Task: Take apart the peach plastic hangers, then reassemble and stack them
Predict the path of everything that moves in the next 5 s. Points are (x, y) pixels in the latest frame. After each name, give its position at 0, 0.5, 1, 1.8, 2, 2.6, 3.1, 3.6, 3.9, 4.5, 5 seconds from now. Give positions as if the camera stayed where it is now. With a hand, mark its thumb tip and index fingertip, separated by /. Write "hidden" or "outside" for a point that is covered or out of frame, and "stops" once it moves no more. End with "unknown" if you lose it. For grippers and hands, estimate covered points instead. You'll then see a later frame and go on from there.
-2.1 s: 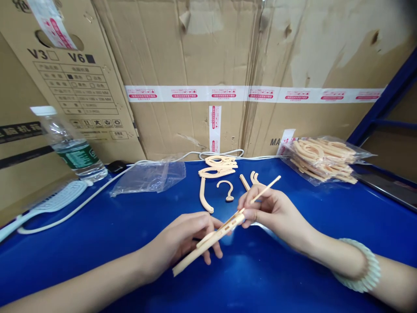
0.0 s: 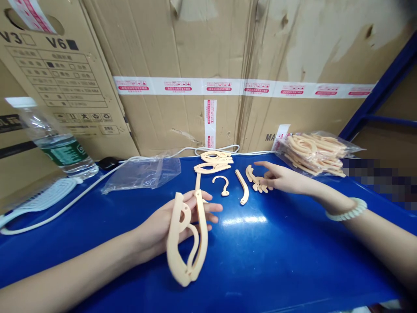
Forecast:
peach folding hanger body: (174, 255) (189, 256) (199, 241) (201, 229) (198, 228) (195, 223) (195, 224) (196, 221) (200, 232) (196, 237) (197, 238)
peach hanger end piece: (259, 181) (250, 178) stops
curved peach hanger arm: (203, 235) (211, 222) (232, 212) (253, 205) (260, 206) (241, 182) (241, 186) (245, 188) stops
peach hanger end piece: (180, 211) (186, 215) (192, 203) (188, 197) (188, 195) (185, 191) (185, 190) (185, 189) (201, 191) (208, 193) (219, 193)
peach hanger hook: (194, 238) (206, 235) (212, 223) (214, 213) (209, 211) (205, 206) (206, 206) (205, 203) (212, 215) (218, 216) (226, 289)
left hand: (203, 197)/(209, 199) (203, 198)/(212, 193) (204, 203)/(213, 200) (206, 203)/(208, 225) (203, 198)/(201, 219) (198, 194)/(199, 213) (202, 194)/(200, 214) (203, 202)/(204, 195) (211, 210)/(212, 202) (209, 213)/(208, 204) (213, 219)/(213, 214)
right hand: (258, 180)/(252, 164) (222, 282)/(213, 276) (220, 248)/(223, 249) (229, 230)/(239, 242) (232, 235)/(240, 245) (247, 193)/(236, 198) (248, 195)/(234, 205) (239, 211)/(221, 206) (235, 237)/(213, 233) (235, 240)/(213, 236) (235, 231)/(215, 208)

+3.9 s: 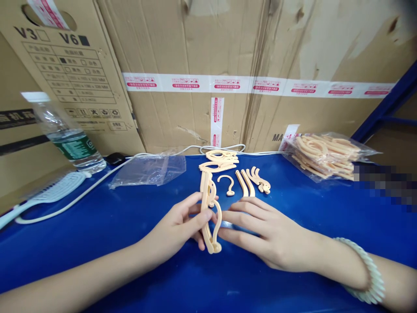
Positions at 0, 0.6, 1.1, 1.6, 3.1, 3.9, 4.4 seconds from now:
peach folding hanger body: (207, 231) (202, 236) (203, 238) (196, 220) (214, 237) (180, 237) (199, 226)
peach hanger end piece: (208, 190) (215, 192) (226, 192) (246, 197) (260, 263) (281, 161) (259, 176)
peach hanger hook: (218, 215) (225, 216) (233, 291) (212, 284) hidden (204, 235) (220, 217)
left hand: (218, 209)/(219, 201) (216, 212)/(214, 203) (220, 219)/(220, 213) (212, 209)/(213, 209) (222, 238)/(212, 239) (206, 193)/(203, 206) (204, 187)/(199, 197)
right hand: (242, 238)/(220, 233) (242, 241)/(219, 236) (243, 232)/(222, 208) (242, 198)/(244, 194) (227, 252)/(243, 266) (274, 165)/(265, 167) (270, 189)/(243, 181)

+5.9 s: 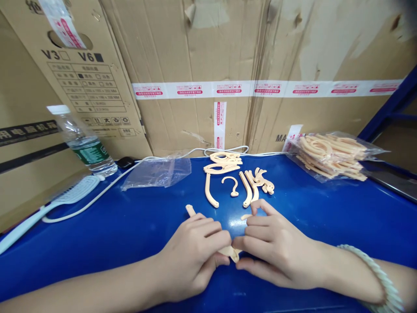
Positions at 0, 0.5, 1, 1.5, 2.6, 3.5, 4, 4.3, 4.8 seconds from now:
peach folding hanger body: (210, 237) (211, 243) (197, 197) (200, 192) (200, 193) (200, 186) stops
peach hanger hook: (246, 235) (252, 252) (253, 208) (251, 201) (225, 184) stops
left hand: (227, 252)/(222, 259) (219, 260)/(219, 272) (206, 209)/(210, 218) (197, 200)/(211, 205) (200, 203)/(210, 200) (202, 207)/(212, 210) (204, 211)/(216, 211) (207, 221)/(220, 211) (202, 209)/(213, 210)
right hand: (240, 260)/(239, 253) (236, 283)/(237, 275) (246, 208)/(245, 214) (244, 203)/(243, 206) (228, 194)/(222, 193) (273, 144)/(267, 146) (253, 158)/(246, 159) (238, 160)/(232, 160) (226, 171)/(221, 162)

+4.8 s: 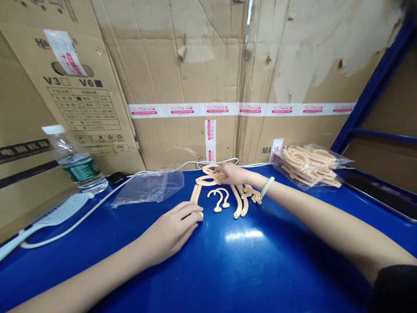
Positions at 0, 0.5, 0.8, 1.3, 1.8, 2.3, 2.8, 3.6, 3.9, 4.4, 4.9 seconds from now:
peach folding hanger: (211, 179) (211, 180) (211, 180) (213, 175) (220, 224) (215, 228) (193, 216) (205, 234) (207, 243) (200, 257) (194, 270)
peach hanger end piece: hidden hidden hidden hidden hidden (236, 220) (237, 178) (243, 195) (246, 203) (246, 220) (252, 241)
curved peach hanger arm: hidden hidden hidden hidden (222, 236) (219, 243) (221, 226) (215, 234) (203, 245) hidden hidden
left hand: (195, 222)/(205, 223) (191, 224)/(206, 223) (200, 243)/(212, 243) (199, 243)/(213, 243) (202, 226)/(200, 205) (204, 228)/(209, 222) (189, 214)/(196, 207) (203, 238)/(211, 232) (208, 249)/(216, 243) (214, 234)/(222, 231) (214, 236)/(211, 258)
right hand: (218, 183)/(213, 175) (215, 182)/(215, 178) (214, 181)/(215, 179) (220, 176)/(220, 172) (228, 217)/(230, 217) (226, 230)/(233, 228) (238, 194)/(244, 197) (229, 218)/(233, 214) (229, 220)/(228, 219) (227, 227)/(220, 231) (230, 238)/(215, 243)

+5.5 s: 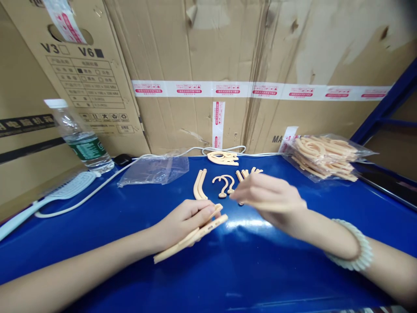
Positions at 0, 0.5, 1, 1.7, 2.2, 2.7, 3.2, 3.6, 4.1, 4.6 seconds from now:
peach folding hanger: (194, 237) (200, 229) (204, 227) (204, 226) (208, 223) (211, 217) (208, 204) stops
peach hanger end piece: (270, 206) (262, 172) (263, 179) (269, 179) (269, 175) stops
curved peach hanger arm: hidden (209, 231) (215, 231) (217, 231) (219, 228) (220, 208) (252, 188) (253, 187) stops
left hand: (219, 207)/(211, 226) (212, 193)/(214, 199) (211, 193)/(215, 196) (211, 192)/(215, 196) (210, 191)/(215, 191) (217, 203)/(221, 199) (213, 197)/(218, 204) (211, 196)/(216, 206) stops
right hand: (246, 196)/(237, 207) (267, 181)/(258, 167) (264, 194)/(248, 179) (270, 189)/(262, 186) (243, 211)/(231, 208) (226, 234)/(223, 237) (234, 210)/(237, 221) (238, 211)/(238, 222) (237, 215)/(236, 222) (237, 220)/(235, 222)

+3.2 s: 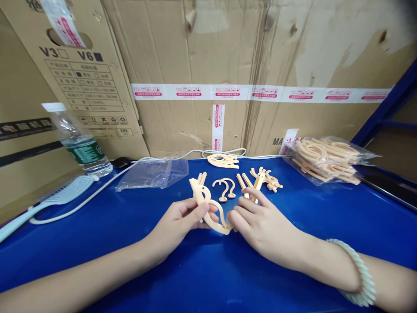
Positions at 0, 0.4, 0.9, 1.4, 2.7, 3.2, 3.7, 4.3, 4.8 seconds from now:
curved peach hanger arm: (253, 193) (254, 193) (255, 193) (256, 194) (269, 173) (258, 189) (255, 187) (247, 180) (250, 184)
left hand: (213, 203)/(218, 210) (211, 203)/(215, 212) (211, 204)/(214, 213) (209, 205)/(214, 214) (206, 194)/(210, 208) (206, 192)/(211, 207) (206, 193)/(210, 206) (205, 193)/(212, 203) (212, 201)/(213, 209)
right hand: (234, 217)/(237, 228) (238, 218)/(239, 229) (238, 222)/(236, 229) (238, 228)/(235, 229) (260, 187)/(258, 192) (266, 195)/(255, 201) (261, 209)/(248, 210) (251, 207)/(239, 204) (237, 214)/(226, 200)

